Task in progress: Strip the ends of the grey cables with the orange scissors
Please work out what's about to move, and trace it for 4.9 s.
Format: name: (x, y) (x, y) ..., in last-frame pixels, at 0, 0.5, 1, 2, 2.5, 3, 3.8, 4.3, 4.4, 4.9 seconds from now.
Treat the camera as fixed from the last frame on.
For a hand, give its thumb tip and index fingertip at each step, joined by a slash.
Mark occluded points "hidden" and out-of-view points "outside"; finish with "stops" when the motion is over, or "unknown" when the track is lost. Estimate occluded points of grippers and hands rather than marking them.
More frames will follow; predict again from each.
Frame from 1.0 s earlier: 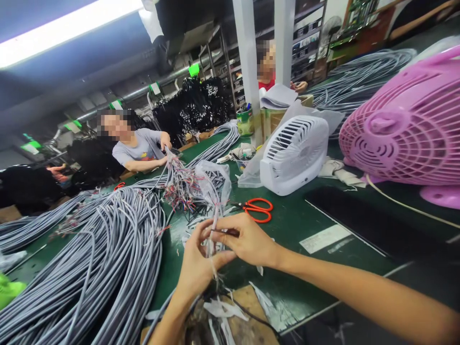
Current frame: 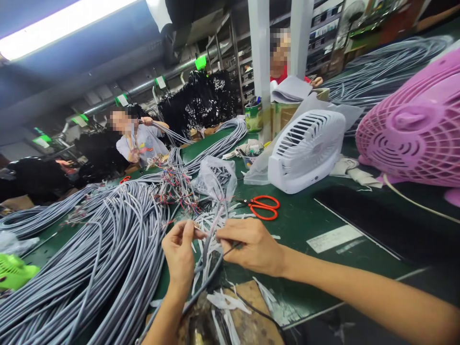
grey cable: (207, 247) (206, 252) (207, 237) (212, 231) (217, 240) (211, 234) (213, 232) (212, 245) (209, 235) (207, 235)
left hand: (196, 220)/(198, 229) (180, 230)/(180, 213) (183, 228)/(187, 229) (214, 237)/(222, 240) (211, 238)/(221, 236) (206, 231)/(211, 247) (209, 232)/(213, 247) (226, 239)/(231, 254) (217, 232)/(223, 245) (209, 232)/(216, 234)
right hand: (223, 238)/(218, 250) (221, 242)/(219, 253) (227, 210)/(222, 217) (218, 222)/(237, 239) (207, 229)/(231, 245) (218, 223)/(230, 245) (218, 225)/(235, 245) (243, 185)/(247, 196) (228, 214)/(227, 207) (212, 226)/(222, 235)

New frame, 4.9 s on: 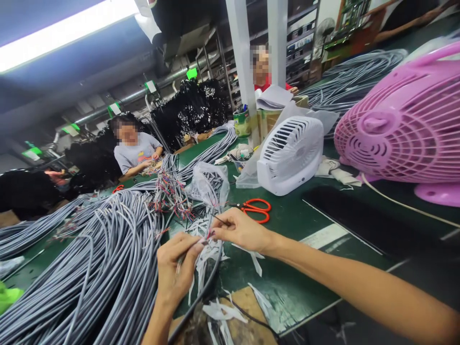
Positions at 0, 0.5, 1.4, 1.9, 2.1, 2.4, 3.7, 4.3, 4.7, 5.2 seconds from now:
orange-handled scissors: (252, 209) (252, 209) (252, 209) (252, 209) (252, 209) (241, 212) (213, 227) (236, 204) (235, 214) (238, 212)
grey cable: (199, 243) (194, 231) (199, 235) (182, 233) (183, 226) (180, 232) (204, 235) (195, 245) stops
left hand: (201, 241)/(208, 241) (197, 236)/(195, 222) (202, 235)/(208, 240) (189, 222)/(194, 223) (191, 224)/(190, 219) (189, 225)/(190, 226) (209, 235)/(205, 231) (199, 245)/(202, 243) stops
right hand: (203, 234)/(215, 242) (214, 219)/(221, 228) (209, 226)/(229, 240) (209, 253)/(219, 256) (232, 229)/(231, 229) (244, 208)/(242, 209) (201, 238)/(214, 225) (217, 206)/(230, 204) (222, 220)/(231, 215) (225, 220)/(231, 217)

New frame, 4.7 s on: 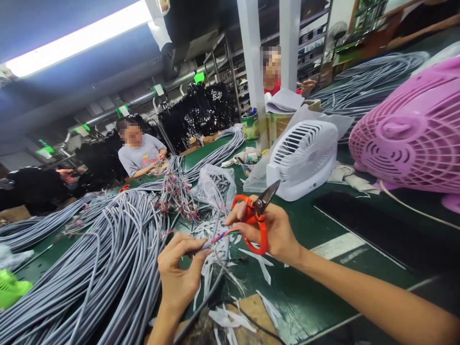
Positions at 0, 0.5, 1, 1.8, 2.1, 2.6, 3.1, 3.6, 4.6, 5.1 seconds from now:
orange-handled scissors: (255, 217) (259, 215) (251, 220) (243, 230) (242, 230) (242, 230) (239, 233) (237, 233) (236, 232) (234, 244)
grey cable: (201, 247) (204, 246) (216, 250) (214, 247) (215, 248) (210, 242) (208, 242) (206, 242) (205, 243) (225, 278)
left hand: (206, 246)/(208, 245) (206, 245)/(208, 247) (221, 253)/(225, 243) (216, 246)/(222, 248) (219, 246)/(221, 259) (213, 240)/(214, 240) (213, 241)/(212, 240) (210, 238)/(208, 241) (214, 248)/(212, 249) (234, 274)/(239, 274)
right hand: (234, 223)/(242, 219) (237, 223)/(242, 220) (228, 229)/(233, 226) (223, 238)/(226, 236) (218, 242)/(227, 234) (218, 236)/(232, 234) (216, 240)/(229, 236) (213, 240)/(228, 235) (217, 236)/(230, 233) (213, 248)/(226, 242)

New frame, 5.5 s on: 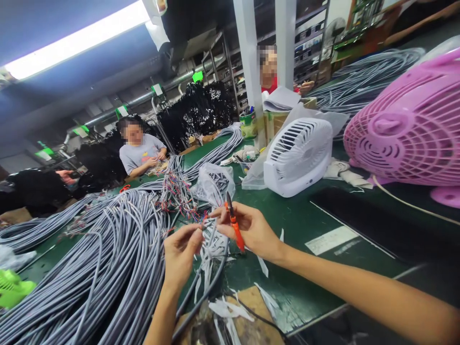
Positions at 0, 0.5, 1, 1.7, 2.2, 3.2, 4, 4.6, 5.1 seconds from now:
orange-handled scissors: (234, 224) (244, 205) (233, 231) (224, 240) (224, 238) (224, 243) (229, 241) (243, 212) (241, 204)
grey cable: (198, 230) (204, 234) (191, 231) (191, 236) (197, 235) (197, 243) (196, 234) (208, 233) (191, 224)
left hand: (202, 230)/(203, 229) (207, 241)/(207, 228) (195, 236)/(199, 230) (192, 240)/(206, 245) (205, 238)/(203, 236) (199, 244)/(208, 248) (203, 234)/(206, 247) (214, 235)/(216, 242) (193, 227)/(197, 225)
right hand: (213, 231)/(224, 226) (217, 219)/(228, 216) (215, 234)/(220, 232) (213, 238)/(230, 242) (211, 234)/(234, 240) (225, 235)/(226, 241) (225, 229)/(231, 241) (220, 211)/(233, 211) (225, 200)/(234, 204)

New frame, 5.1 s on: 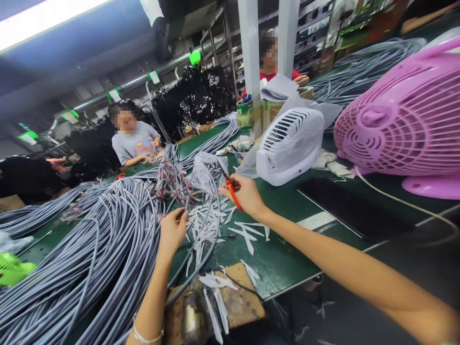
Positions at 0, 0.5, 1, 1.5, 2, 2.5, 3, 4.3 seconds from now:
orange-handled scissors: (231, 188) (221, 207) (221, 210) (232, 205) (242, 197) stops
grey cable: (185, 209) (181, 222) (151, 222) (175, 242) (190, 208) (180, 226) (166, 253) (166, 253)
grey cable: (213, 244) (213, 244) (213, 244) (213, 244) (211, 244) (210, 207) (212, 211) (209, 215)
left hand: (187, 212)/(191, 211) (182, 217)/(187, 217) (159, 220)/(158, 222) (174, 211)/(174, 208) (192, 209)/(195, 204) (204, 217)/(208, 217) (210, 219)/(216, 217) (208, 219)/(202, 241)
right hand: (218, 186)/(226, 190) (225, 206)/(224, 209) (229, 208)/(225, 208) (238, 201)/(233, 200) (224, 239)/(223, 240) (214, 187)/(214, 193) (211, 196)/(216, 203) (201, 217)/(209, 220)

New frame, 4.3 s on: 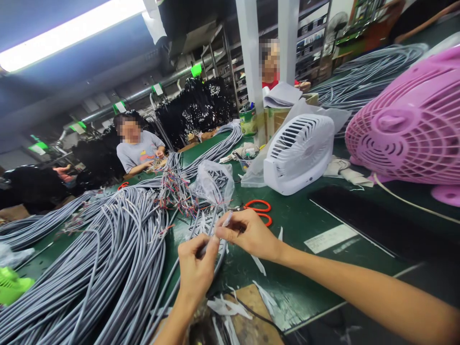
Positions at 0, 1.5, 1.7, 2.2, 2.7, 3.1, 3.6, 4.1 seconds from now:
grey cable: (218, 233) (210, 224) (210, 224) (212, 230) (207, 230) (206, 228) (210, 230) (209, 235)
left hand: (216, 235)/(210, 260) (206, 231)/(210, 228) (207, 232)/(210, 229) (210, 231)/(214, 231) (207, 229)/(210, 229) (203, 233)/(204, 232) (209, 235)/(211, 234) (211, 235)/(214, 234)
right hand: (209, 234)/(217, 236) (216, 221)/(216, 231) (217, 223)/(217, 233) (217, 229)/(219, 242) (214, 231)/(213, 238) (217, 230)/(218, 237) (213, 226)/(220, 244) (217, 235)/(214, 240)

